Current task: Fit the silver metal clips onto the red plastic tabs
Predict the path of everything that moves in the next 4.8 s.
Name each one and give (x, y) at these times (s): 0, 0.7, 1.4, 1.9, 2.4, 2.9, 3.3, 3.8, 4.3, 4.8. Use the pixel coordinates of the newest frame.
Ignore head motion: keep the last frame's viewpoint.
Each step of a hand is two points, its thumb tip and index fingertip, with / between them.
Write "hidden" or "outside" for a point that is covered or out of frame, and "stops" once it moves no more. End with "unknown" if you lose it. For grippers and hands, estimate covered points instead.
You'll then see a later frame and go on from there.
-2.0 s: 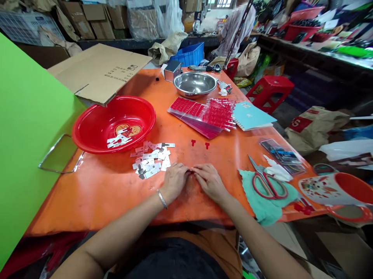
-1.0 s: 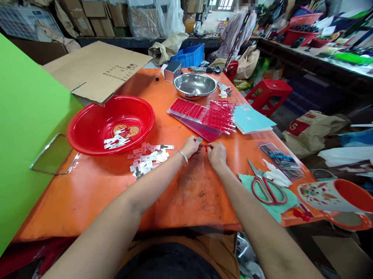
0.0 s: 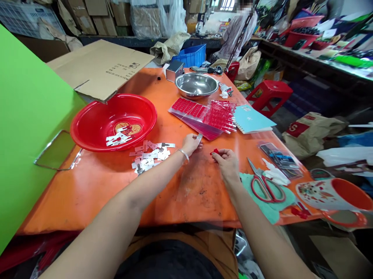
silver metal clip: (199, 139) (191, 183) (191, 183) (191, 184) (192, 184) (192, 185) (192, 186) (192, 188) (193, 186) (125, 127)
red T-shaped plastic tab: (216, 152) (195, 185) (194, 184) (193, 184) (192, 185) (192, 184) (192, 184) (192, 186) (192, 186) (124, 126)
left hand: (200, 139)/(201, 138) (196, 190)/(197, 183) (196, 189)/(197, 183) (199, 188)/(198, 184) (197, 185)/(198, 183) (195, 185)/(198, 184) (198, 185)/(199, 185) (197, 185)/(198, 185) (199, 186)/(200, 187) (125, 130)/(129, 126)
right hand: (213, 151)/(219, 152) (194, 183)/(200, 183) (192, 185)/(199, 183) (192, 184)/(198, 183) (197, 183)/(198, 184) (196, 179)/(198, 181) (195, 178)/(201, 180) (193, 181)/(197, 181) (196, 177)/(195, 183) (193, 153)/(193, 156)

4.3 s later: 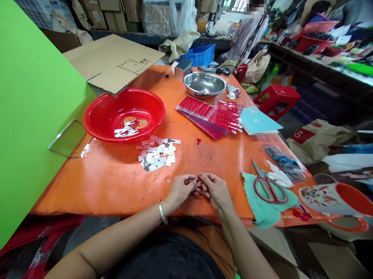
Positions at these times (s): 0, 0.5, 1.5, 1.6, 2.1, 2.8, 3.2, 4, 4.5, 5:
silver metal clip: (198, 181) (136, 120) hidden hidden hidden hidden hidden hidden hidden hidden
red T-shaped plastic tab: (199, 179) (138, 119) hidden hidden hidden hidden hidden hidden hidden hidden
red T-shaped plastic tab: (199, 141) (199, 141) (199, 141) (199, 141) (199, 141) (199, 141) (198, 141) (197, 141) (211, 156) (209, 179)
silver metal clip: hidden hidden (175, 145) (178, 151) (191, 171) (200, 182) stops
left hand: (204, 181)/(205, 183) (135, 122)/(139, 119) (176, 145)/(177, 148) (182, 150)/(181, 157) (190, 171)/(189, 175) (199, 180)/(196, 181) (193, 143)/(194, 142) (198, 141)/(195, 142) (196, 148)/(195, 140) (195, 181)/(194, 179)
right hand: (201, 172)/(200, 178) (198, 150)/(199, 153) (176, 149)/(179, 151) (182, 157)/(183, 158) (200, 178)/(192, 168) (203, 144)/(200, 144) (201, 140)/(199, 140) (199, 141)/(199, 140) (209, 156)/(214, 156) (207, 179)/(214, 178)

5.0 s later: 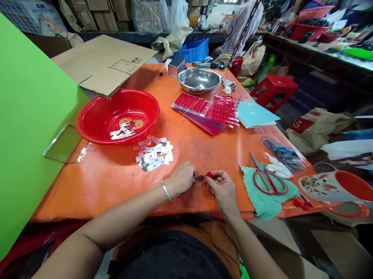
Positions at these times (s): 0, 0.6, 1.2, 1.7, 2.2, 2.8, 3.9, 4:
red T-shaped plastic tab: (208, 175) (199, 180) (199, 180) (198, 179) (196, 179) (196, 178) (137, 121) (123, 119)
silver metal clip: (198, 178) (194, 178) (194, 179) (195, 179) (194, 180) (195, 180) (133, 124) (119, 120)
left hand: (194, 178)/(193, 177) (200, 183)/(196, 177) (201, 183)/(199, 178) (200, 183)/(200, 178) (199, 181)/(198, 179) (201, 180)/(199, 180) (133, 127)/(136, 121) (118, 122)/(120, 118)
right hand: (205, 175)/(212, 174) (197, 180)/(203, 179) (196, 180)/(201, 179) (196, 180)/(201, 179) (200, 178)/(201, 180) (197, 174)/(202, 178) (212, 199)/(210, 188) (211, 216)/(210, 192)

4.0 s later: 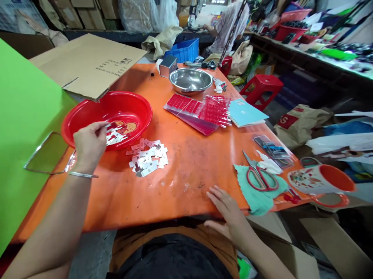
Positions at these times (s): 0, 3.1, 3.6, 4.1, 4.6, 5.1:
clear sheet of red tabs: (217, 110) (214, 103) (208, 148) (202, 169) (201, 171) (200, 177)
left hand: (107, 127)/(108, 123) (160, 187)/(163, 180) (160, 186)/(163, 180) (176, 194)/(179, 187) (179, 198)/(179, 190) (176, 205)/(179, 200)
right hand: (207, 217)/(206, 193) (231, 101)/(230, 104) (230, 171)/(232, 166) (212, 203)/(213, 200) (207, 173)/(208, 161) (202, 169)/(204, 160)

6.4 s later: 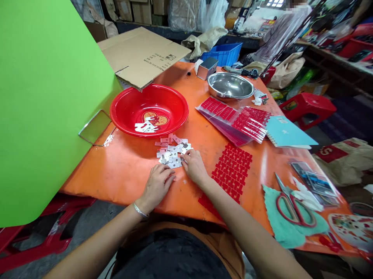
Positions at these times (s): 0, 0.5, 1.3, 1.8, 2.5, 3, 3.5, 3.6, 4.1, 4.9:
silver metal clip: (181, 157) (185, 173) (183, 183) (189, 175) (205, 176) (205, 177) (209, 180) stops
red T-shaped plastic tab: hidden hidden hidden hidden (213, 187) (221, 190) (216, 183) (215, 183) (213, 183) (212, 181)
left hand: (173, 175)/(175, 173) (183, 171)/(184, 175) (182, 184)/(180, 186) (190, 177)/(189, 179) (204, 180)/(208, 179) (206, 180)/(209, 178) (215, 189)/(214, 181) (216, 190)/(214, 181) (215, 190)/(215, 181) (213, 186)/(215, 182)
right hand: (183, 159)/(179, 156) (189, 179)/(187, 180) (191, 193)/(184, 180) (225, 192)/(223, 194) (215, 188)/(212, 190) (222, 189)/(221, 192) (214, 182)/(219, 183) (213, 182)/(218, 182) (211, 183)/(216, 183) (212, 186)/(213, 185)

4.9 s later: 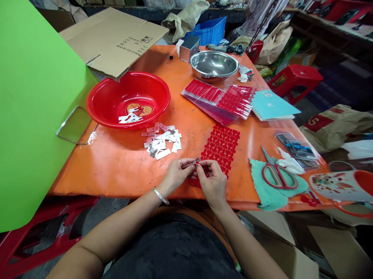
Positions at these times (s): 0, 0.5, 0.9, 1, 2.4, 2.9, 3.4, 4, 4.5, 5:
silver metal clip: (195, 164) (197, 165) (198, 166) (198, 166) (129, 110) hidden hidden hidden hidden hidden
red T-shaped plastic tab: (198, 161) (199, 163) (200, 163) (200, 163) (133, 108) hidden hidden hidden hidden hidden
silver metal clip: hidden hidden hidden hidden hidden (161, 148) (176, 164) (197, 163) (203, 163) (203, 163)
left hand: (199, 166)/(201, 162) (202, 167)/(203, 164) (202, 168)/(204, 164) (202, 167)/(205, 164) (130, 114)/(132, 107) (156, 147)/(160, 151) (180, 168)/(176, 168) (199, 166)/(198, 167) (205, 166)/(204, 166) (205, 168)/(205, 165)
right hand: (198, 165)/(199, 165) (204, 161)/(205, 162) (202, 160)/(204, 162) (202, 161)/(205, 163) (169, 152)/(167, 153) (170, 153)/(166, 155) (211, 163)/(209, 161) (214, 171)/(212, 173) (214, 173)/(209, 175) (220, 172)/(223, 173)

